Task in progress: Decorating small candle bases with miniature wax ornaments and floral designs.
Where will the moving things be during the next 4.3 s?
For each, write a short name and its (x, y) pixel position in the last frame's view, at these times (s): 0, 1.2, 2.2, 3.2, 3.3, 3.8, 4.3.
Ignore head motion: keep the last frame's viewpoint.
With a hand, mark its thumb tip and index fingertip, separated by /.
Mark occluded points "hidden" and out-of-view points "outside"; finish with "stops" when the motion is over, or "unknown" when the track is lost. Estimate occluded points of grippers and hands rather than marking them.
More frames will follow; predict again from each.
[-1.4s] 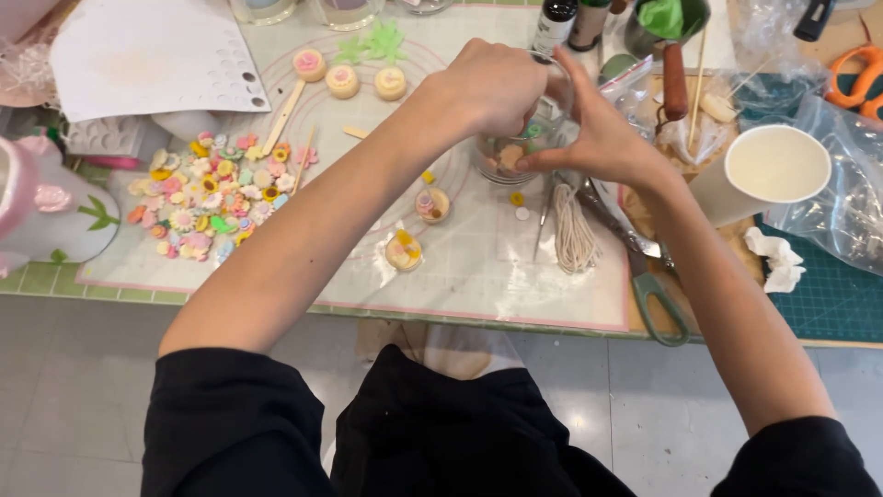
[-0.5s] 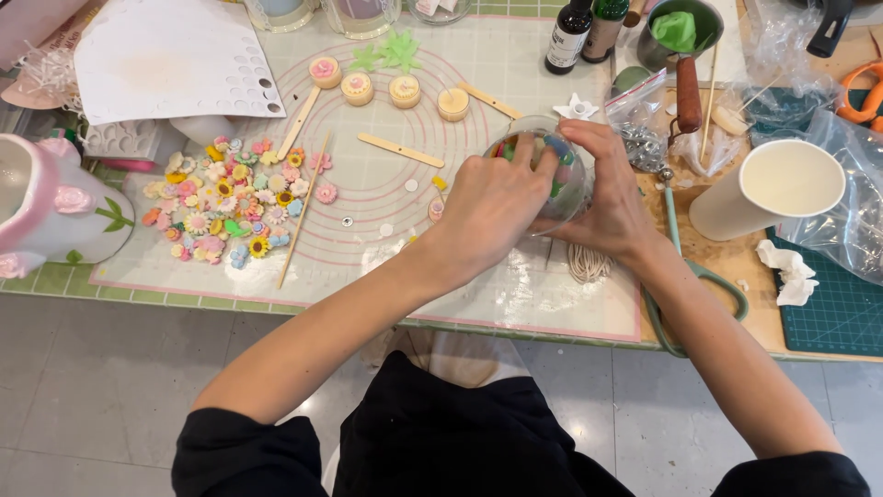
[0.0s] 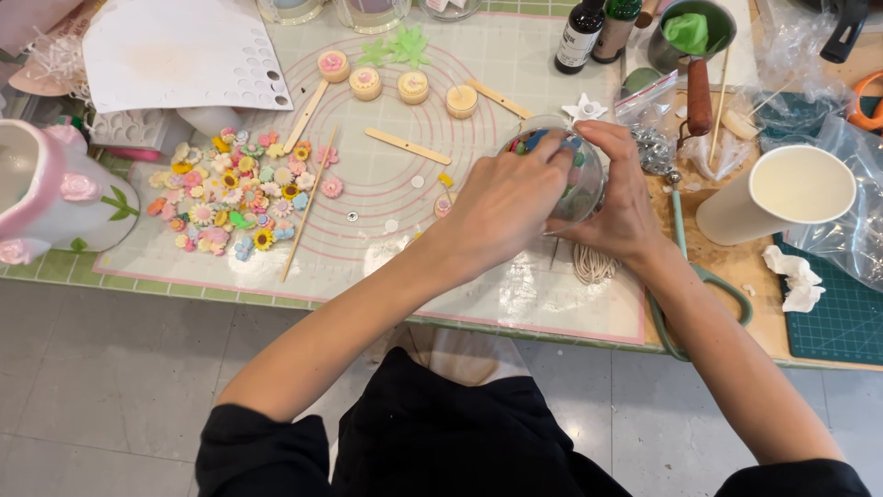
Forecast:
clear glass jar of wax ornaments: (555, 171) (530, 176) (529, 181) (535, 175) (540, 172) (548, 144) (551, 143)
tiny pink wax ornament: hidden hidden hidden hidden hidden (372, 237) (407, 273)
left hand: (549, 205)/(554, 163) (554, 194)/(578, 157) (533, 190)/(547, 186) (528, 199)/(536, 171) (516, 190)/(514, 171) (370, 246)/(363, 234) (406, 284)/(405, 269)
right hand: (535, 221)/(585, 130) (538, 230)/(594, 114) (535, 235)/(601, 119) (538, 231)/(578, 127) (540, 228)/(575, 128) (544, 204)/(582, 111) (583, 191)/(614, 143)

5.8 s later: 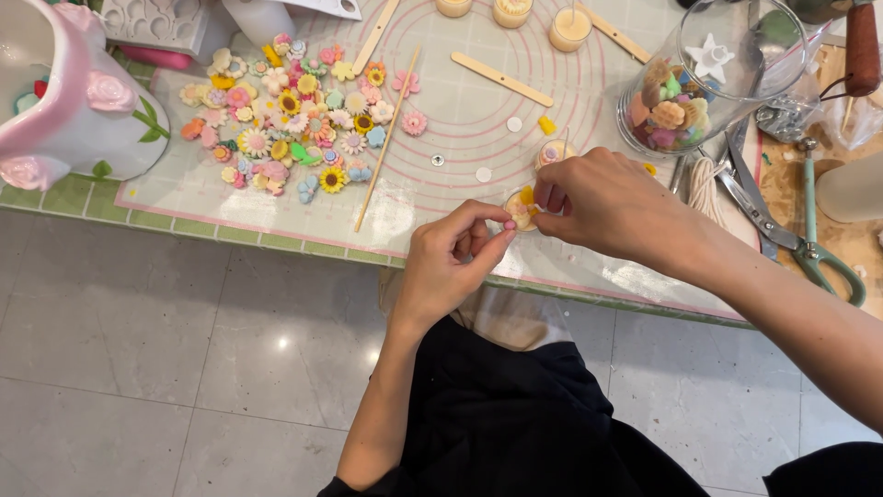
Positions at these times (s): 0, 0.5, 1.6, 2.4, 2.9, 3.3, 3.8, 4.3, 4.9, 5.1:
tiny pink wax ornament: (510, 225) (510, 225) (509, 223) (512, 224) (522, 221) (543, 220) stops
tiny round yellow wax ornament: (534, 211) (533, 212) (537, 213) (550, 219) (559, 223) stops
left hand: (507, 236)/(505, 220) (508, 234)/(505, 218) (508, 233)/(506, 220) (511, 234)/(508, 221) (521, 231)/(518, 215) (540, 224)/(535, 214) (543, 221)/(537, 216) (539, 226)/(538, 215) (548, 238)/(551, 224) (535, 237)/(542, 220)
right hand: (540, 220)/(552, 206) (540, 224)/(551, 208) (542, 223)/(551, 206) (548, 223)/(558, 214) (564, 226)/(574, 213) (562, 223)/(566, 220) (557, 222)/(559, 221) (556, 220)/(557, 221) (558, 222)/(561, 224) (565, 219)/(566, 219)

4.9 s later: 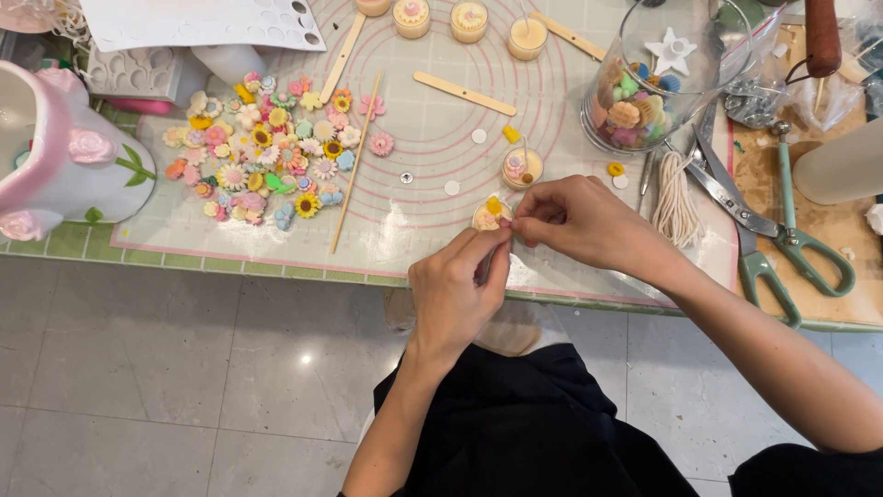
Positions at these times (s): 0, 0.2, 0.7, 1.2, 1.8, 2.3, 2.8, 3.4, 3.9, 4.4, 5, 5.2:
small cream candle with yellow ornament: (491, 218) (491, 218) (491, 218) (491, 218) (491, 218) (491, 218) (488, 222) (490, 222) (480, 223) (384, 89) (348, 24) outside
tiny pink wax ornament: (504, 222) (502, 224) (500, 223) hidden hidden hidden (498, 224) (503, 224) (490, 229) (391, 97) (357, 30) (344, 9)
left hand: (506, 245)/(507, 231) (493, 245)/(497, 228) (488, 240)/(492, 221) (494, 241)/(500, 222) (495, 246)/(503, 221) (494, 244)/(501, 221) (494, 244)/(478, 197) (501, 244)/(480, 193) (492, 244)/(468, 200) (391, 122)/(383, 66) (359, 56)/(345, 4) (342, 14)/outside
right hand: (518, 228)/(524, 229) (526, 224)/(529, 223) (513, 214)/(515, 217) (513, 217)/(516, 213) (514, 217)/(509, 212) (513, 216)/(506, 212) (512, 219)/(505, 212) (516, 220)/(508, 212) (537, 207)/(527, 203) (528, 220)/(526, 219) stops

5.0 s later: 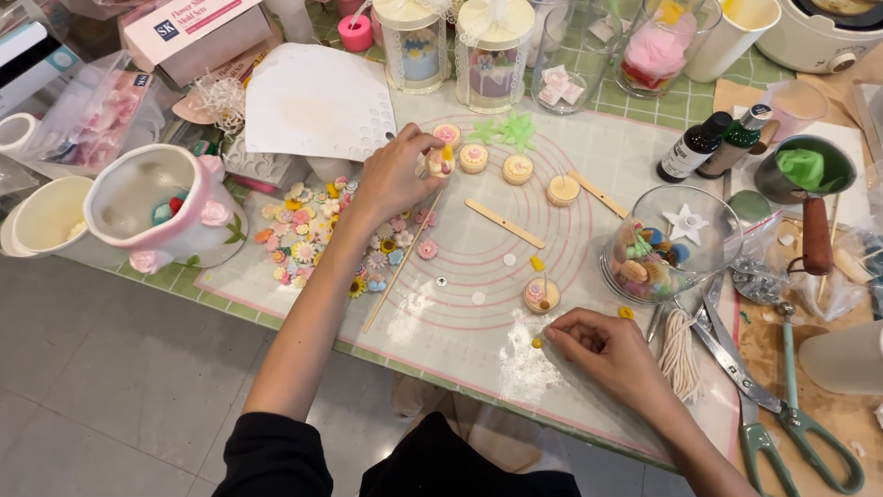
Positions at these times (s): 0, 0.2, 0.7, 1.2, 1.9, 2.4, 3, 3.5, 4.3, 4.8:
small cream candle with yellow ornament: (440, 162) (435, 131) (421, 107) (428, 111) (440, 119) stops
tiny pink wax ornament: (446, 168) (439, 150) (427, 114) (434, 114) (445, 120) stops
tiny round yellow wax ornament: (537, 342) (537, 342) (537, 342) (537, 342) (537, 342) (551, 334) (558, 328) (583, 321) (607, 314) (607, 314)
left hand: (442, 183)/(441, 146) (436, 152)/(433, 116) (424, 121)/(418, 95) (432, 139)/(430, 104) (553, 312)/(564, 235) (527, 314)/(532, 280) (523, 323)/(545, 305) (523, 324)/(548, 305) (524, 321)/(534, 284) (528, 318)/(533, 283)
right hand: (553, 337)/(552, 336) (552, 337)/(551, 335) (553, 335)/(553, 332) (581, 314)/(584, 302) (556, 343)/(560, 322) (556, 342)/(557, 327) (564, 340)/(567, 323) (586, 332)/(590, 320) (687, 284)/(684, 268) (660, 227)/(685, 261)

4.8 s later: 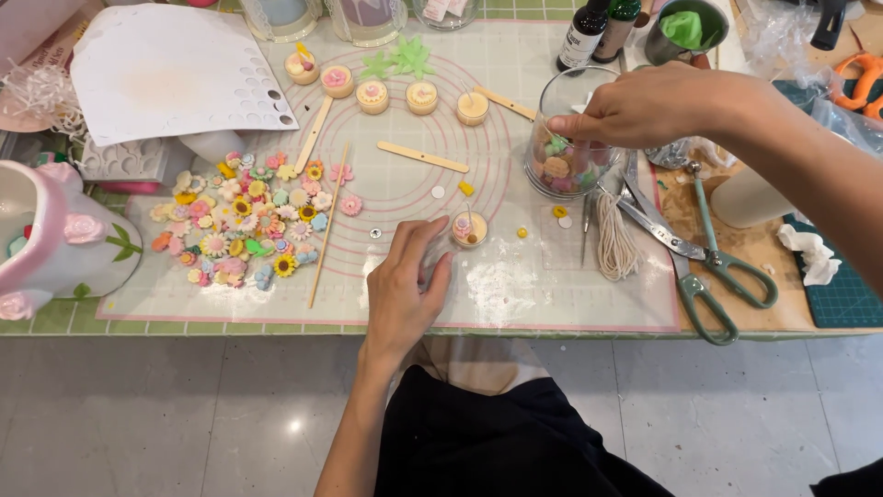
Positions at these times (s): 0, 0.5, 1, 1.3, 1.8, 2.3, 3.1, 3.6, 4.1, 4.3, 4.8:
tiny light blue wax ornament: hidden hidden hidden hidden hidden hidden hidden hidden (545, 240) (530, 241) (514, 239)
left hand: (448, 258)/(444, 221) (446, 255)/(443, 222) (445, 256)/(444, 226) (446, 255)/(446, 229) (446, 253)/(447, 228) (446, 249)/(448, 229) (444, 253)/(445, 235) (443, 255)/(444, 237) (439, 255)/(440, 237) (439, 255)/(440, 238) (417, 251)/(418, 234)
right hand: (553, 133)/(585, 165) (539, 144)/(582, 181) (593, 143)/(592, 160) (607, 149)/(579, 170) (605, 157)/(576, 166) (602, 163)/(596, 162) (587, 179)/(589, 177) (606, 96)/(595, 94) (551, 243)/(549, 231) (544, 247)/(544, 232) (526, 248)/(522, 230)

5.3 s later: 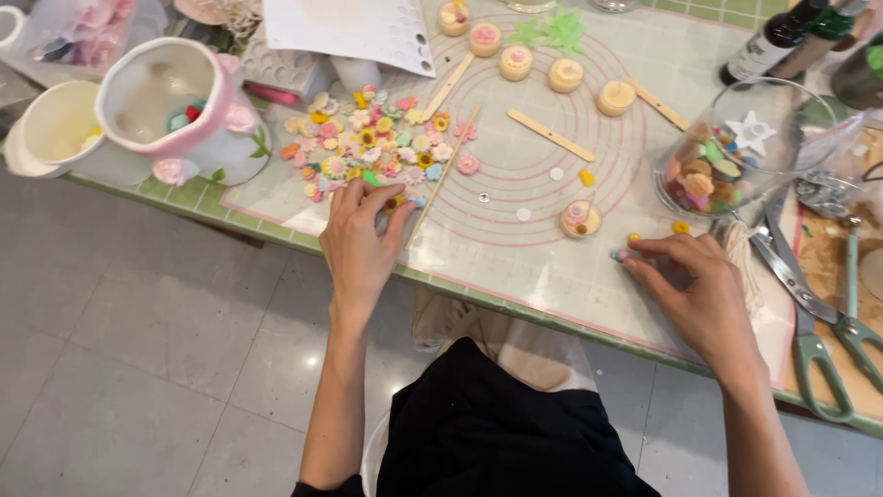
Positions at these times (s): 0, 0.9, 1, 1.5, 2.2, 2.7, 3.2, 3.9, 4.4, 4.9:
tiny light blue wax ornament: (617, 255) (621, 219) (618, 213) (609, 205) stops
left hand: (412, 206)/(400, 189) (594, 223)/(592, 211) (577, 215)/(578, 203) (573, 218)/(574, 209) (574, 221)/(574, 211) (576, 222)/(575, 213) (584, 202)/(586, 195) (602, 194)/(601, 189) stops
right hand: (630, 267)/(633, 246) (625, 239)/(625, 222) (624, 231)/(628, 217) (614, 221)/(619, 205) (620, 212)/(620, 205) (608, 222)/(617, 195) (619, 213)/(621, 209) (617, 216)/(620, 205) (611, 226)/(623, 207) (611, 230)/(622, 200)

